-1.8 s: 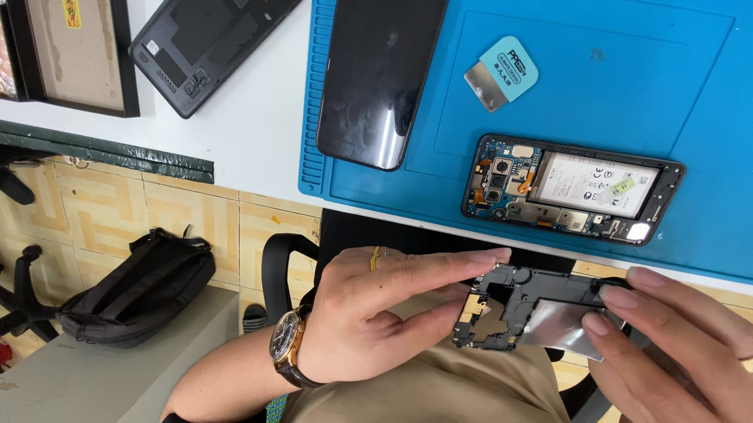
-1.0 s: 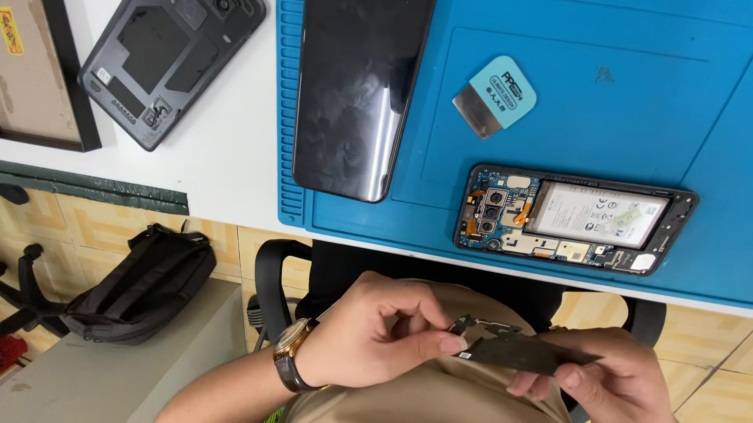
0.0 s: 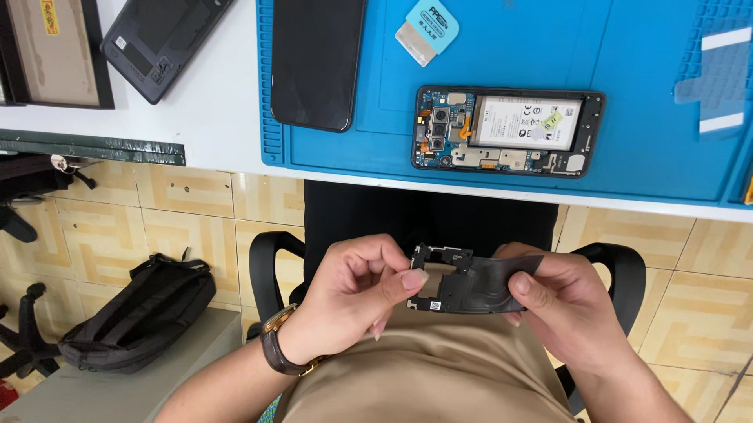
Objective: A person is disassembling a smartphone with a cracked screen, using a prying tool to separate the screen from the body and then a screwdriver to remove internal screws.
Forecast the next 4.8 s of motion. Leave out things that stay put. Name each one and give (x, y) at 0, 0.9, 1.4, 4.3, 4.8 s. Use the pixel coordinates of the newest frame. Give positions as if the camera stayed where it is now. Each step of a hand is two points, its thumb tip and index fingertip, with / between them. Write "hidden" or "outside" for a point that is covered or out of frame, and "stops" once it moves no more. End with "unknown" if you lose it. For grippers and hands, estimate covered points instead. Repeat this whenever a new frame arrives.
black inner phone cover plate with charging coil sheet: (473, 282) (469, 294) (463, 252) hidden hidden
left hand: (423, 282)/(405, 296) (414, 293)/(401, 307) (415, 255)/(403, 266) (423, 164)/(424, 152) (424, 197)/(431, 162)
right hand: (519, 285)/(490, 299) (514, 303)/(477, 278) (473, 284)/(469, 254) unknown

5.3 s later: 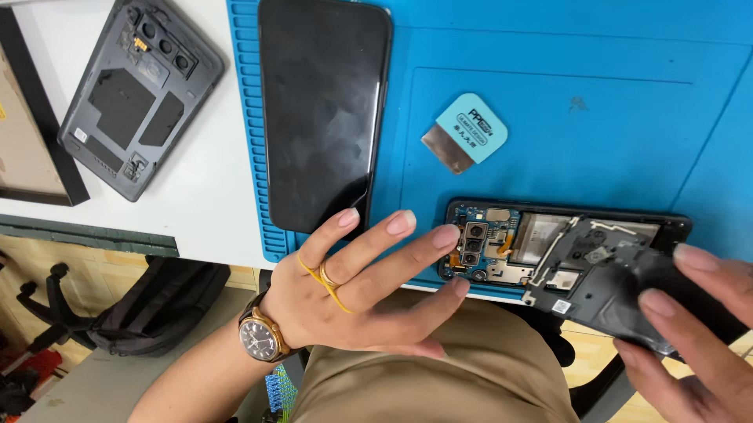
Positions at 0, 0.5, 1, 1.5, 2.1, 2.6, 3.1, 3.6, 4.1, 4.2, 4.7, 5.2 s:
black inner phone cover plate with charging coil sheet: (614, 286) (527, 263) (526, 257) (530, 257) (528, 255) stops
left hand: (454, 375)/(460, 288) (452, 342)/(454, 224) (454, 335)/(455, 228) (458, 319)/(457, 228) (457, 315)/(454, 231) (458, 306)/(455, 228) (449, 251)/(461, 217) (452, 269)/(464, 216) (454, 264)/(469, 215) (453, 263)/(469, 215) (449, 267)/(463, 219) (457, 271)/(464, 216)
right hand: (632, 355)/(642, 294) (554, 328)/(537, 285) (553, 314)/(532, 273) (553, 322)/(534, 279) (551, 322)/(533, 277) (550, 313)/(527, 266) (530, 325)/(516, 257) (514, 309)/(511, 249) (488, 301)/(498, 223) (487, 300)/(497, 222) (488, 283)/(496, 218) (484, 285)/(498, 219)

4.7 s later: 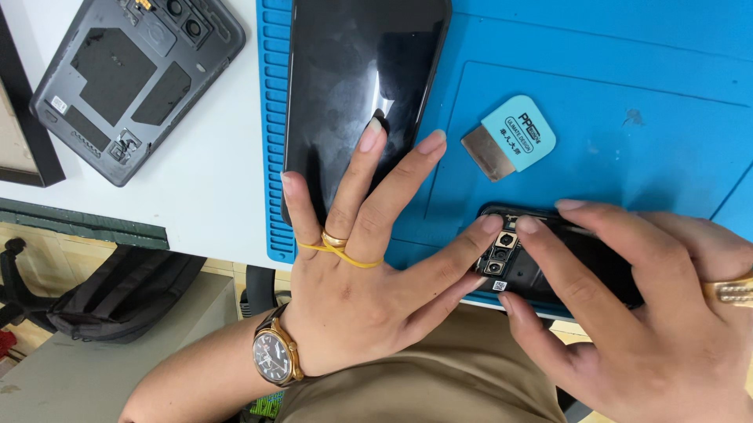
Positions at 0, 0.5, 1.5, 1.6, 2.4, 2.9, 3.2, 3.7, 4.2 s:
black inner phone cover plate with charging coil sheet: (558, 266) (559, 266) (569, 272) (570, 277) (571, 274) (551, 276) (549, 277) (558, 276) (587, 266)
left hand: (478, 278)/(497, 228) (484, 282)/(498, 224) (486, 304)/(502, 216) (488, 310)/(503, 216) (492, 303)/(510, 207) (478, 287)/(511, 201) (469, 298)/(504, 208) (484, 320)/(501, 200) (493, 353)/(493, 205)
right hand: (511, 294)/(528, 227) (508, 297)/(530, 228) (537, 303)/(586, 210) (539, 303)/(586, 213) (516, 289)/(576, 205) (506, 279)/(564, 203) (513, 273)/(564, 199) (546, 299)/(583, 200) (547, 320)/(589, 211)

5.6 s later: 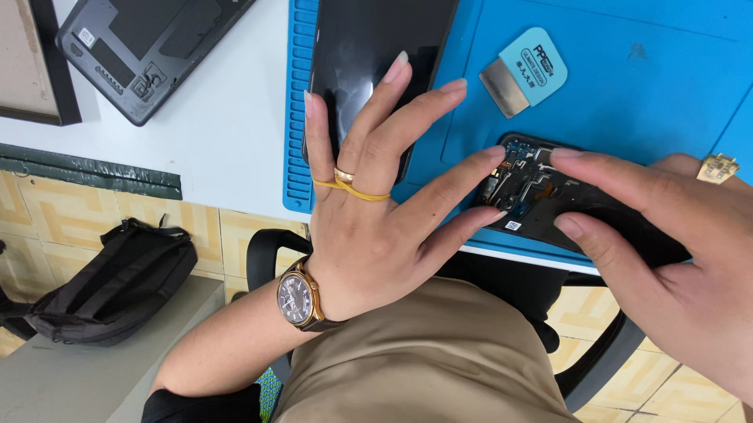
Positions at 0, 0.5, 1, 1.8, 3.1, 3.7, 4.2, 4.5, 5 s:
black inner phone cover plate with charging coil sheet: (576, 210) (571, 207) (568, 203) (572, 202) (570, 199) (574, 200) (588, 197) (587, 197) (575, 198)
left hand: (498, 204)/(499, 162) (498, 210)/(505, 168) (497, 213)/(504, 154) (503, 219)/(508, 159) (504, 219)/(517, 145) (512, 219)/(521, 146) stops
right hand: (568, 224)/(560, 152) (562, 221)/(555, 155) (538, 235)/(549, 151) (540, 233)/(552, 154) (578, 236)/(572, 146) (599, 252)/(607, 164) (663, 248)/(703, 178) (619, 244)/(649, 251) (627, 253)/(616, 259)

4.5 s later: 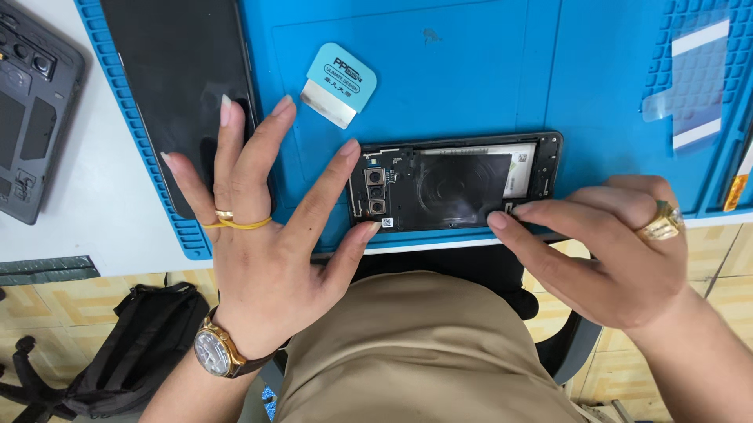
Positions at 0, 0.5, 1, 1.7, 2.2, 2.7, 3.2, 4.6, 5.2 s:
black inner phone cover plate with charging coil sheet: (433, 188) (433, 189) (430, 190) (428, 187) (423, 192) (419, 192) (422, 191) (415, 182) (438, 190)
left hand: (378, 223)/(357, 155) (379, 225)/(358, 157) (376, 226)/(356, 157) (373, 227)/(356, 157) (369, 230)/(360, 166) (372, 229)/(360, 167) (364, 227)/(358, 161) (369, 268)/(358, 210) (366, 299)/(353, 240)
right hand: (497, 218)/(515, 220) (503, 225)/(490, 235) (474, 264)/(465, 237) (451, 265)/(439, 235) (440, 231)/(411, 168) (431, 219)/(396, 162) (450, 233)/(387, 165) (434, 215)/(367, 196) (458, 230)/(384, 196)

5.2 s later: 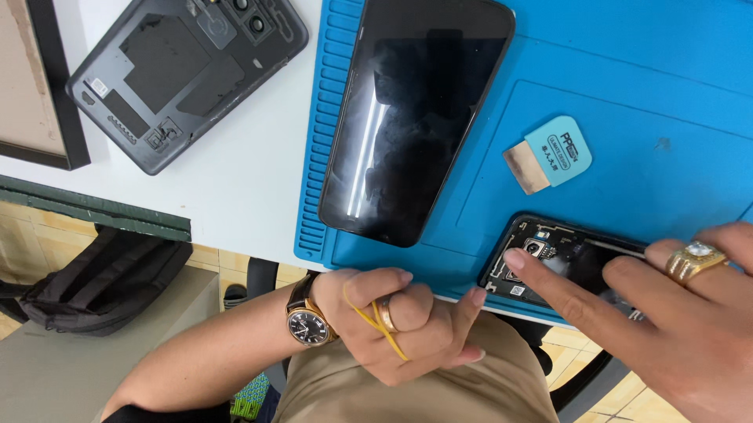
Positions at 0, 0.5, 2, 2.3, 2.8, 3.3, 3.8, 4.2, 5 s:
black inner phone cover plate with charging coil sheet: (576, 270) (572, 273) (569, 275) (567, 271) (547, 291) (551, 282) (521, 290) (535, 285) (565, 275)
left hand: (483, 363)/(483, 295) (497, 340)/(488, 297) (464, 332)/(486, 293) (465, 333)/(483, 299) (460, 327)/(465, 305) (464, 317)/(443, 314) (476, 303)/(446, 319) (479, 307)/(453, 315) (468, 328)/(483, 303)
right hand: (578, 313)/(515, 255) (534, 316)/(500, 276) (516, 312)/(517, 288) (529, 333)/(512, 286) (497, 279)/(494, 282) (515, 258)/(538, 284) (539, 249)/(542, 281) (558, 240)/(536, 274) (550, 355)/(542, 326)

